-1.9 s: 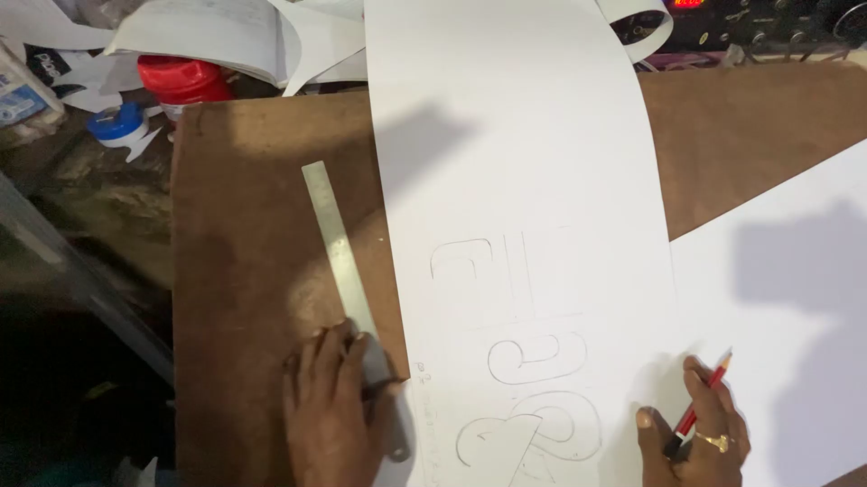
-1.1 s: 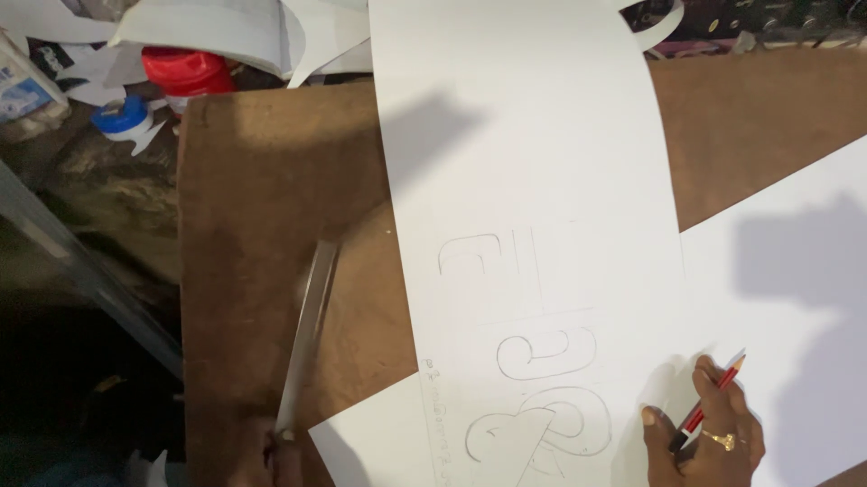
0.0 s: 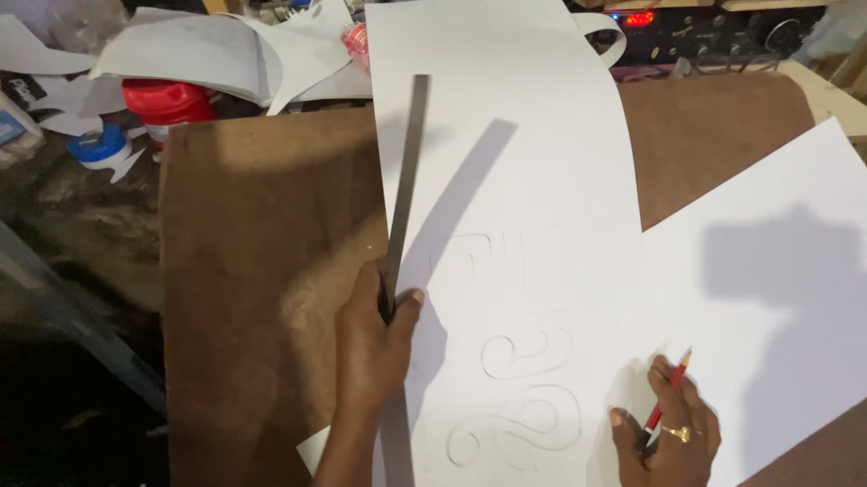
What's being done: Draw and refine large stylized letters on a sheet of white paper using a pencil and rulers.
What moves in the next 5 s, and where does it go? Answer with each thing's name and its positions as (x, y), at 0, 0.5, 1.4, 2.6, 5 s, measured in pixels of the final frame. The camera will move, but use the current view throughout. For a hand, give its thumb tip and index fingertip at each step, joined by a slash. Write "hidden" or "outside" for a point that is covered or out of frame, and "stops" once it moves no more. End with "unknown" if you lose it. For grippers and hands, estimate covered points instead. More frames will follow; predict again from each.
steel ruler: (397, 257) (356, 222) (321, 249) (478, 288) (452, 438)
red pencil: (665, 399) (672, 454) (659, 452) (641, 414) outside
white paper sheet with sketched letters: (512, 216) (483, 222) (469, 247) (629, 273) (615, 280)
left hand: (419, 294)/(401, 263) (366, 262)/(359, 227) (328, 287)/(329, 256) (481, 305)/(476, 270) (458, 451)/(455, 413)
right hand: (620, 413)/(654, 376) (635, 471)/(655, 427) (643, 469)/(635, 445) (596, 440)/(624, 394) outside

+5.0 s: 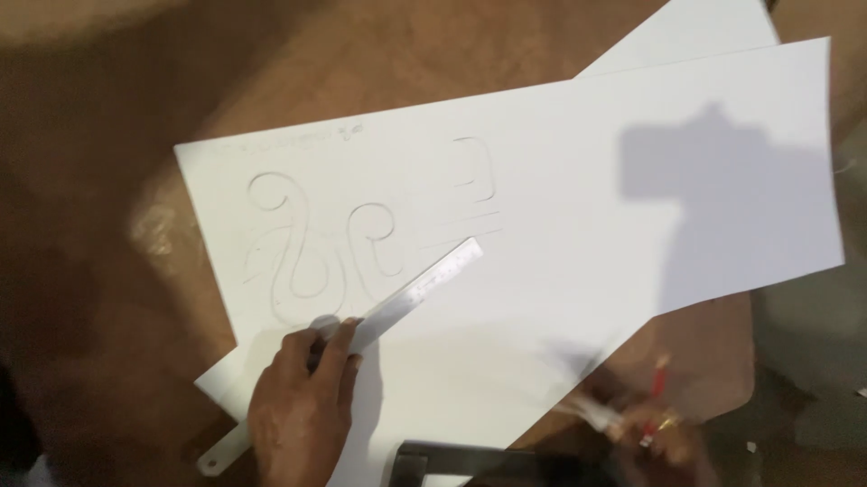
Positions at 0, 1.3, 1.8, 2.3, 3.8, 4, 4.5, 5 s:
steel ruler: (348, 349) (361, 337) hidden hidden hidden hidden hidden hidden
red pencil: (654, 402) (586, 218) (545, 223) (536, 223) (506, 237) (506, 240) (499, 245) (514, 227)
curved white paper template: (585, 409) (469, 177) (429, 231) (417, 240) (332, 223) (334, 225) (337, 222) (382, 278)
left hand: (356, 360)/(349, 322) (362, 378)/(351, 335) unknown
right hand: (631, 433)/(616, 421) (535, 222)/(549, 216) (497, 244)/(498, 227) (489, 248)/(487, 228) (494, 235)/(486, 220) (489, 240)/(486, 226) (476, 243)/(476, 227) (497, 233)/(486, 211)

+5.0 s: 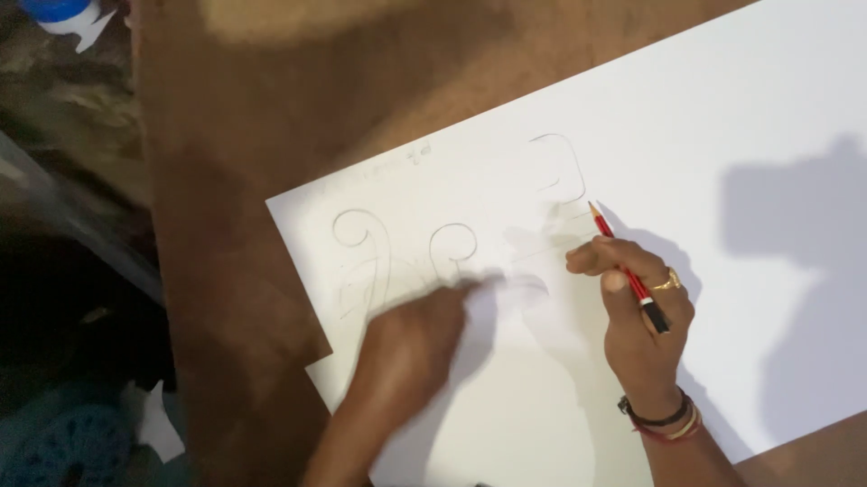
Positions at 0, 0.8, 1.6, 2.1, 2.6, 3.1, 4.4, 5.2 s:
red pencil: (627, 266) (613, 276) (609, 268) (612, 273) (619, 278) (596, 290) (565, 288) (581, 291)
curved white paper template: (485, 300) (532, 432) (505, 445) (461, 302) (465, 243) (478, 248) (474, 255) (475, 255)
left hand: (459, 319)/(479, 284) (508, 436)/(519, 416) (471, 452)/(481, 420) (412, 333)/(434, 314) (451, 259)/(458, 240) (463, 265)/(471, 238) (459, 272)/(470, 241) (460, 273)/(473, 243)
right hand: (608, 271)/(598, 248) (599, 274)/(582, 255) (598, 263)/(586, 249) (600, 271)/(589, 256) (605, 276)/(601, 266) (591, 292)/(582, 274) (560, 291)/(553, 274) (576, 290)/(569, 274)

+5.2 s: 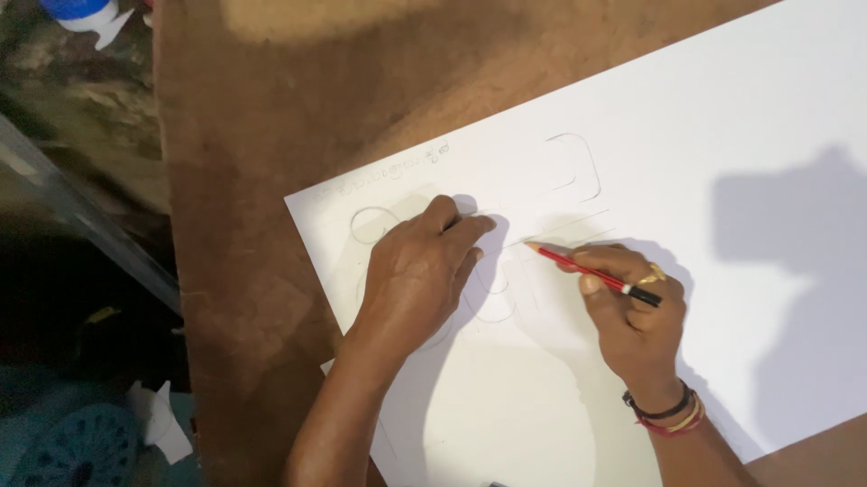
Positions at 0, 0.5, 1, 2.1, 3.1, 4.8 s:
red pencil: (593, 273) (608, 267) (611, 269) (632, 271) (627, 266) (676, 250)
curved white paper template: (489, 237) (491, 235) (491, 234) (549, 206) (550, 208) hidden
left hand: (474, 255)/(487, 225) (475, 254)/(485, 226) (477, 255)/(487, 225) (528, 225)/(540, 197) (531, 226)/(541, 196) (544, 484)/(535, 475)
right hand: (589, 273)/(582, 257) (600, 268)/(596, 255) (607, 268)/(600, 255) (627, 269)/(621, 259) (612, 263)/(612, 253) (643, 261)/(643, 237)

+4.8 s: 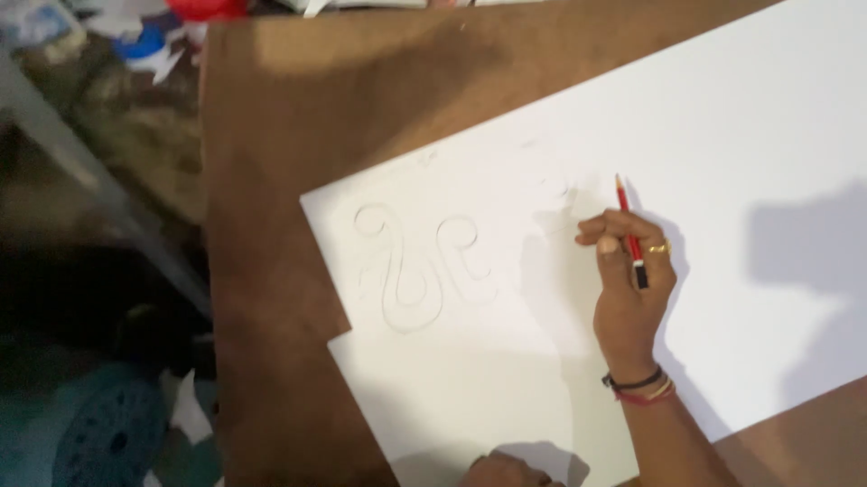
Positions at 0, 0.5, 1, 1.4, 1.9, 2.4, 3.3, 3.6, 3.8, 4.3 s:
red pencil: (631, 231) (617, 235) (605, 241) (605, 244) (602, 249) (605, 257) (582, 283) (576, 293) (565, 297) (561, 296)
dark metal try square: hidden (497, 477) (496, 483) (478, 474) (486, 320) (465, 192) (456, 184) (460, 185) stops
right hand: (606, 242)/(605, 223) (590, 250)/(592, 224) (581, 255)/(580, 230) (581, 256)/(577, 234) (577, 261)/(572, 242) (578, 271)/(579, 245) (577, 284)/(571, 268) (564, 297)/(567, 278) (555, 301)/(558, 281) (550, 303)/(550, 280)

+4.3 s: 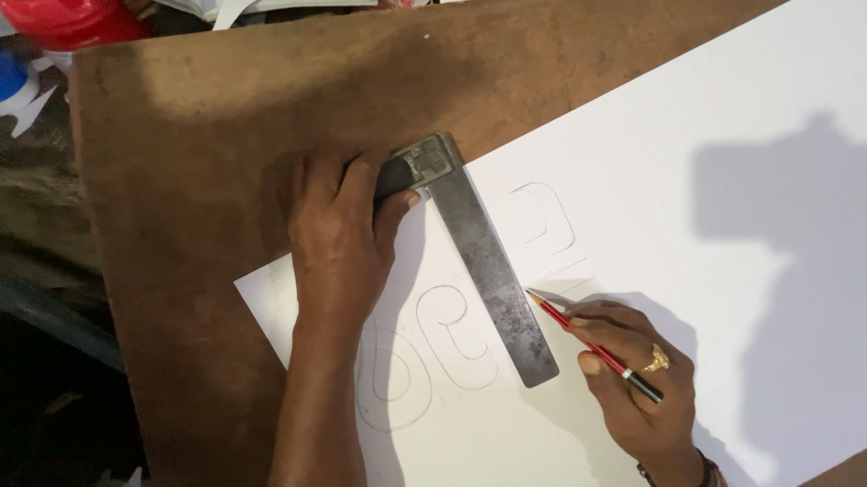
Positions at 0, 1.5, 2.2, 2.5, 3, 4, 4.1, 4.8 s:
red pencil: (595, 345) (569, 343) (654, 332) (662, 331) (653, 330) (644, 337) (647, 339) (629, 345)
dark metal try square: (477, 235) (492, 234) (502, 236) (522, 232) (545, 228) stops
left hand: (418, 196)/(386, 158) (419, 200)/(392, 159) (421, 201)/(390, 157) (436, 191)/(411, 145) (450, 185)/(429, 139) stops
right hand: (580, 353)/(580, 325) (547, 352)/(551, 319) (634, 339)/(637, 309) (651, 332)/(649, 303) (641, 335)/(638, 305) (632, 343)/(631, 311) (634, 343)/(632, 312) (611, 351)/(619, 325)

